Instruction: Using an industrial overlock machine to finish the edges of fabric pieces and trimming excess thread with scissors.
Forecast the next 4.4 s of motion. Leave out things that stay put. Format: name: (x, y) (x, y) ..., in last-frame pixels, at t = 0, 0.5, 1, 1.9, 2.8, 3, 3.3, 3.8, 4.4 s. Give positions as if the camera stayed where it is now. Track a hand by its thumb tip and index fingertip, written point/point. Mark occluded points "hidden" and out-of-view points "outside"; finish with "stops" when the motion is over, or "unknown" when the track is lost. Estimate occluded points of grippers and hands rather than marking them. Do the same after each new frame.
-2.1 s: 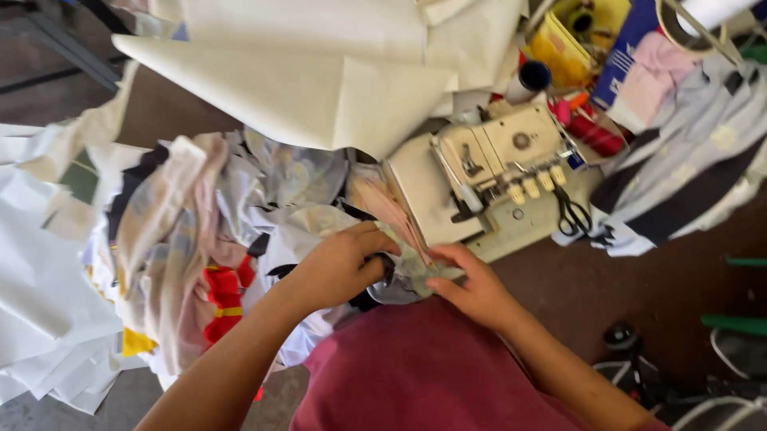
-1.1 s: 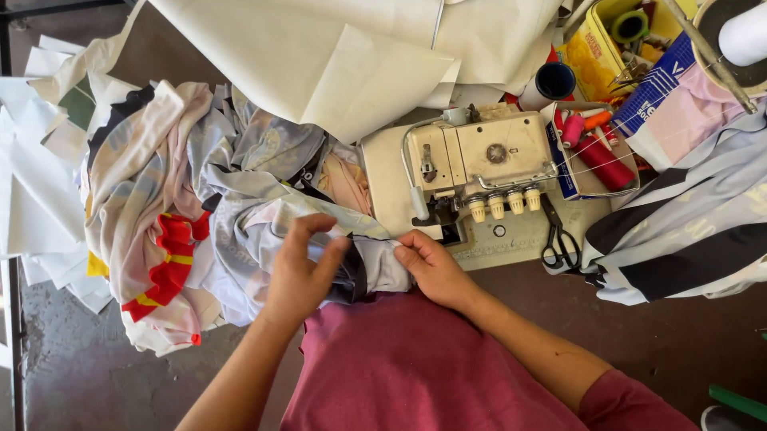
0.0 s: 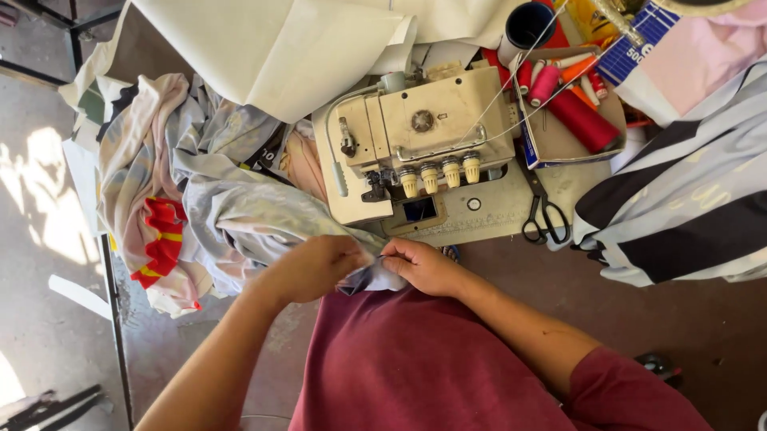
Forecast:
light grey printed jersey with black panels: (264, 227) (263, 216) (260, 208) (252, 208) (251, 211) (245, 204) (239, 211) (241, 208) (242, 216)
left hand: (363, 257)/(365, 264) (389, 259)/(378, 250) (396, 221)/(398, 225) (366, 185)/(361, 193) (367, 199)/(360, 200) (354, 200)/(351, 199) (352, 203)/(347, 196) (369, 216)/(365, 213) (365, 196)/(358, 195)
right hand: (385, 259)/(381, 262) (397, 253)/(396, 258) (399, 244)/(401, 251) (386, 222)/(387, 233) (385, 245)/(384, 245) (387, 257)/(384, 251) (379, 237)/(382, 232) (382, 249)/(385, 255) (385, 234)/(388, 243)

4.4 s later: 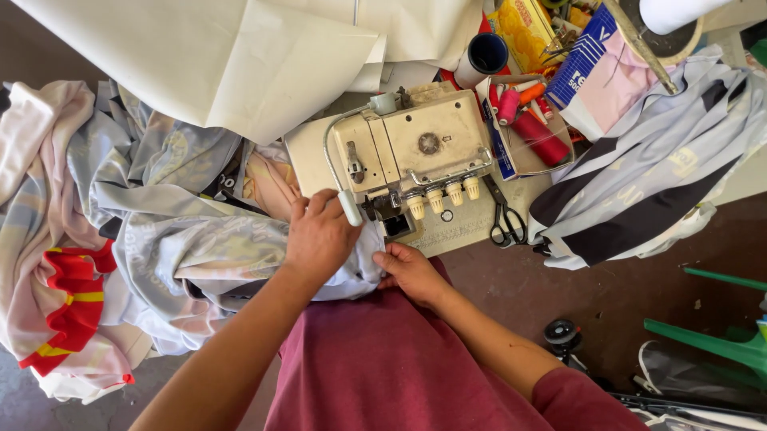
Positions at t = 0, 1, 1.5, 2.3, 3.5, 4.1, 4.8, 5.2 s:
light grey printed jersey with black panels: (210, 254) (204, 252) (203, 239) (213, 247) (206, 239) (215, 244) (218, 245) (211, 241)
left hand: (359, 217)/(351, 217) (327, 231)/(302, 230) (303, 209)/(292, 200) (371, 225)/(358, 219) (304, 212)/(303, 203) (370, 236)/(372, 226) (376, 239)/(368, 222) (372, 226)/(357, 194)
right hand: (375, 254)/(376, 262) (356, 272)/(363, 266) (390, 282)/(389, 286) (385, 268)/(385, 280) (382, 263)/(386, 276) (375, 260)/(376, 274) (374, 247)/(374, 257) (377, 237)/(373, 248)

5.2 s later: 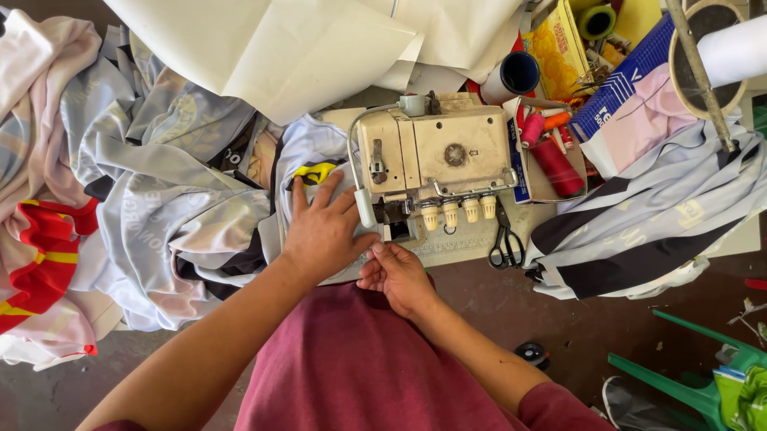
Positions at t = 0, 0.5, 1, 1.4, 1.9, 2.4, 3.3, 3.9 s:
light grey printed jersey with black panels: (204, 225) (208, 225) (196, 233) (207, 224) (217, 246) (223, 238) (222, 237) (206, 261)
black-handled scissors: (505, 235) (505, 235) (506, 234) (500, 242) (441, 327) (416, 283) (410, 313) (304, 348)
left hand: (376, 235)/(366, 200) (366, 220)/(349, 176) (321, 217)/(302, 191) (295, 156)/(283, 150) (207, 309)/(200, 297) (197, 248)/(192, 240) (198, 259)/(194, 250) (196, 327)/(199, 326)
right hand: (376, 245)/(371, 255) (404, 251)/(398, 259) (505, 254)/(509, 243) (497, 266)/(510, 246) (461, 339)/(446, 313) (427, 281)/(412, 266) (423, 307)/(405, 283) (357, 321)/(333, 313)

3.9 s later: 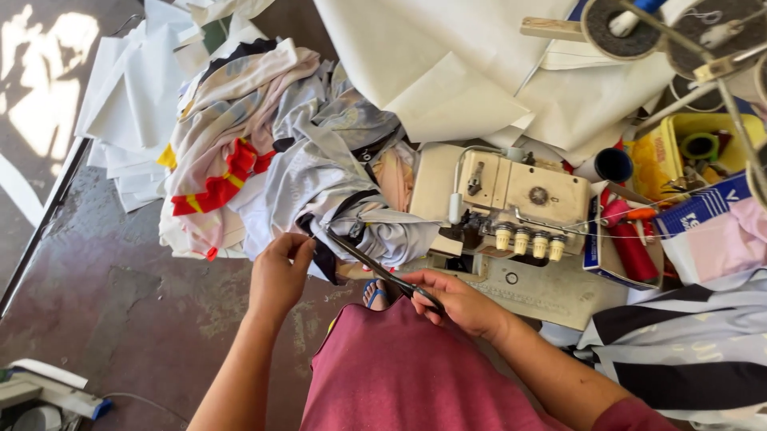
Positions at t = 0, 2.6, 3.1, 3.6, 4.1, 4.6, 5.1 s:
light grey printed jersey with black panels: (336, 204) (288, 197) (421, 285) (558, 375) outside (732, 338) (672, 343)
black-handled scissors: (386, 275) hidden hidden hidden (576, 298) stops
light grey printed jersey with black panels: (357, 122) (357, 122) (357, 122) (357, 122) (357, 122) (357, 122) (350, 141)
left hand: (310, 245)/(310, 247) (386, 220)/(387, 221) unknown

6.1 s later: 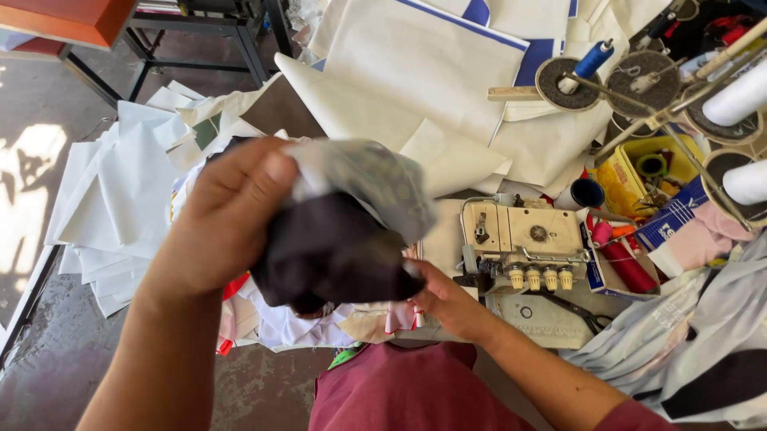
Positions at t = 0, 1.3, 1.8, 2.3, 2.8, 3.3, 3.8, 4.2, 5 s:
light grey printed jersey with black panels: (342, 227) (272, 237) (286, 253) (270, 254) (264, 255) (269, 257) (312, 273) (311, 280) (357, 283)
left hand: (283, 157)/(306, 176) (162, 192)/(170, 189) (237, 194)/(240, 188) (310, 277)/(313, 269) (283, 296)/(279, 295) (302, 257)/(305, 249) (421, 254)/(429, 245) (441, 303)/(445, 294) (471, 297)/(459, 299)
right hand: (411, 290)/(397, 265) (402, 206)/(399, 209) (372, 341)/(375, 342) (369, 335)/(372, 323) (334, 318)/(345, 309) (368, 310)/(371, 308) (447, 320)/(459, 300) (439, 318)/(439, 320) (462, 333)/(464, 339)

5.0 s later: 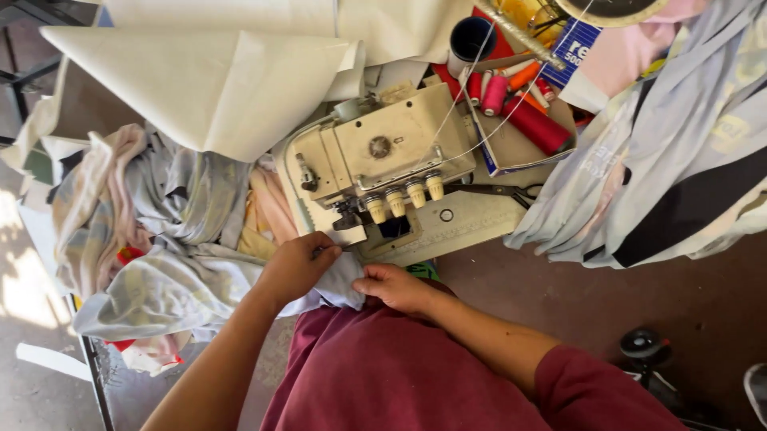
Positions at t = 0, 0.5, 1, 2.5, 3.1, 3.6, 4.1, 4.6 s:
light grey printed jersey with black panels: (210, 287) (213, 272) (210, 275) (204, 282) (207, 284) (188, 293) (191, 294) (200, 302)
left hand: (338, 251)/(336, 252) (337, 220)/(333, 222) (328, 209)/(322, 210) (325, 214)/(317, 213) (285, 287)/(277, 286) (272, 264)/(268, 261) (271, 294)/(270, 290) (353, 256)/(351, 248)
right hand: (356, 282)/(359, 287) (361, 252)/(364, 260) (363, 239)/(373, 255) (358, 251)/(365, 260) (368, 276)/(369, 273) (346, 301)/(352, 297) (351, 324)/(354, 320) (362, 328)/(365, 327)

